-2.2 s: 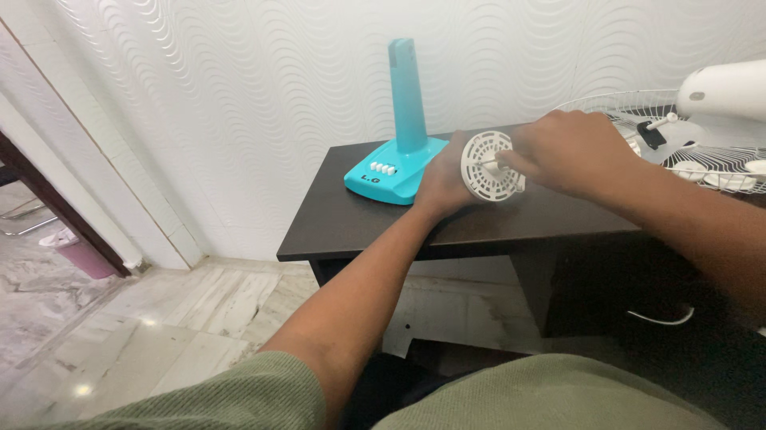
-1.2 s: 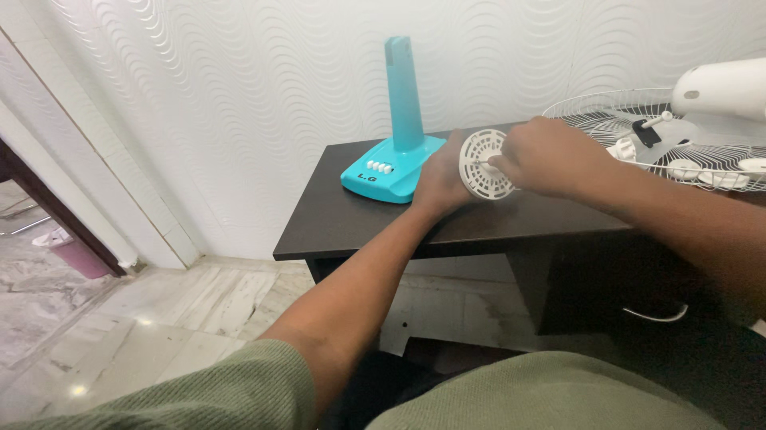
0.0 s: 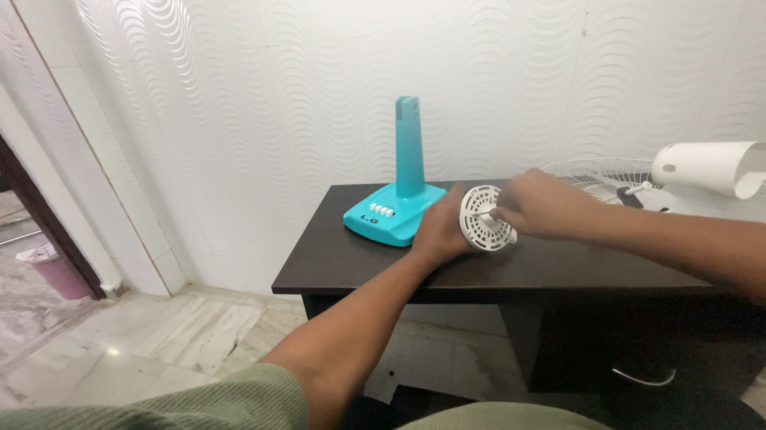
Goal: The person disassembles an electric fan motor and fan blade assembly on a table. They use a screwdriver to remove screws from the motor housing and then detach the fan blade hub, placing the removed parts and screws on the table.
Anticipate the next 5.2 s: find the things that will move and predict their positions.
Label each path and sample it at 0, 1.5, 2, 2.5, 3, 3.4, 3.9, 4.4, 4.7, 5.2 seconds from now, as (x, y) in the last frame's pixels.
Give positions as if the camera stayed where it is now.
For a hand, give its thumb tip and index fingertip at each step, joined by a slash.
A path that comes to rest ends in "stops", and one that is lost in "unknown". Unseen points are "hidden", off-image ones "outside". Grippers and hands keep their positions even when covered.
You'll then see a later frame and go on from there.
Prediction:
fan motor with white vented cover: (481, 219) (466, 197) (463, 197) (462, 197) (462, 196) (466, 197) (473, 202) stops
yellow screwdriver: (494, 213) (556, 242) (560, 248) stops
small metal screw: hidden (541, 218) (538, 209) (536, 199) (534, 189) (522, 175) (495, 190) (491, 195) stops
left hand: (494, 240)/(472, 200) (485, 220)/(447, 185) (483, 218)/(444, 183) (483, 219)/(443, 181) (483, 219)/(443, 170) (486, 220)/(444, 173) (489, 226)/(457, 174) stops
right hand: (497, 215)/(514, 216) (562, 249)/(562, 243) (528, 225)/(531, 221) (532, 227)/(532, 225) (541, 197)/(536, 187) (529, 176)/(528, 168) (502, 194)/(498, 182) (500, 199)/(494, 189) (499, 198)/(494, 189) (493, 201)/(494, 189)

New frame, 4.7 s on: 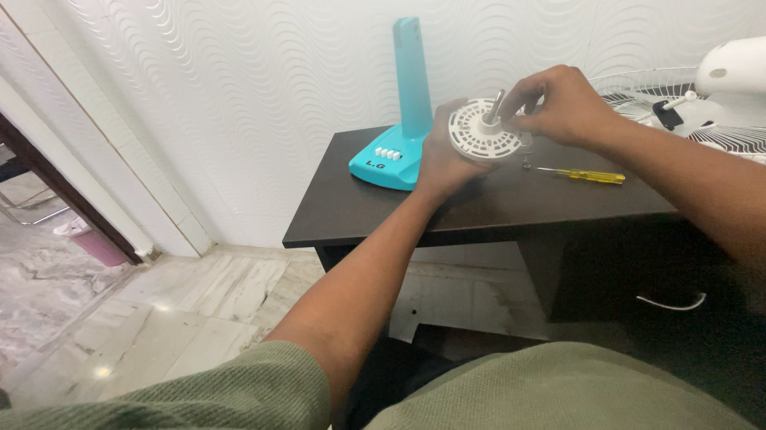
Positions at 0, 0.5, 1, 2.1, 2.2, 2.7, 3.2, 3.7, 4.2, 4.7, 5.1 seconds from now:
yellow screwdriver: (583, 174) (583, 174) (583, 174) (572, 97) (563, 96) (544, 98) (539, 100) (545, 101) (537, 101) (538, 102) (534, 107)
right hand: (512, 126)/(506, 117) (506, 130)/(506, 116) (509, 135)/(517, 126) (567, 112)/(565, 97) (561, 107)/(554, 97) (549, 105)/(536, 99) (544, 105)/(536, 100) (551, 112)/(542, 92) (545, 110)/(556, 91) stops

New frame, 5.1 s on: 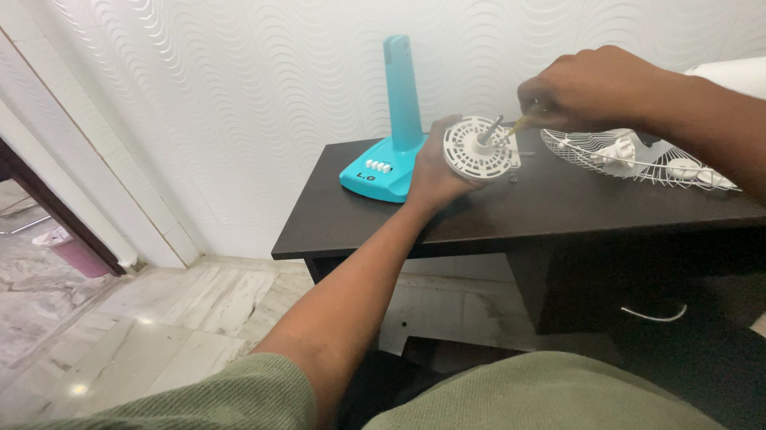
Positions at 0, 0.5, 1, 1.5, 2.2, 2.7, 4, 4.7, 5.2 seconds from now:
fan motor with white vented cover: (476, 149) (477, 151) (479, 150) (479, 150) (481, 152) (482, 154) (490, 168) (489, 164) (474, 141)
yellow screwdriver: (524, 122) (523, 129) (523, 125) (529, 123) (522, 135) (530, 139) (542, 174) (549, 167) (555, 118)
left hand: (493, 173)/(460, 117) (494, 174)/(461, 119) (496, 176)/(464, 117) (495, 174)/(462, 116) (497, 178)/(470, 116) (493, 178)/(476, 130) (510, 188)/(491, 147) (503, 188)/(489, 140) (497, 169)/(458, 128)
right hand: (532, 128)/(544, 111) (527, 131)/(558, 118) (528, 132)/(550, 118) (536, 140)/(534, 109) (531, 142)/(536, 126) (542, 147)/(529, 138) (550, 185)/(539, 175) (549, 165)/(544, 180) (551, 135)/(545, 118)

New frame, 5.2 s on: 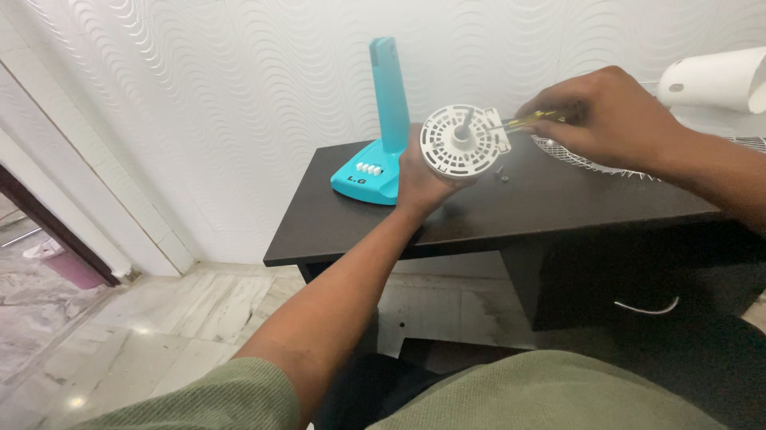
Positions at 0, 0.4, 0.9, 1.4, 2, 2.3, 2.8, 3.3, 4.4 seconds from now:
fan motor with white vented cover: (460, 143) (465, 148) (470, 156) (472, 158) (470, 152) (472, 153) (459, 142) (460, 143) (466, 163)
yellow screwdriver: (536, 118) (531, 124) (523, 136) (528, 136) (526, 160) (565, 153) (561, 175) (546, 176) hidden
left hand: (483, 170)/(443, 131) (485, 177)/(448, 136) (490, 186)/(457, 141) (488, 185)/(459, 140) (488, 179)/(451, 142) (487, 178)/(454, 139) (478, 166)/(443, 123) (477, 167)/(428, 114) (432, 133)/(434, 131)
right hand: (533, 135)/(527, 119) (537, 137)/(522, 122) (548, 147)/(509, 136) (534, 142)/(519, 133) (517, 168)/(526, 156) (556, 164)/(568, 149) (549, 190)/(559, 175) (544, 191)/(547, 159) (483, 192)/(490, 136)

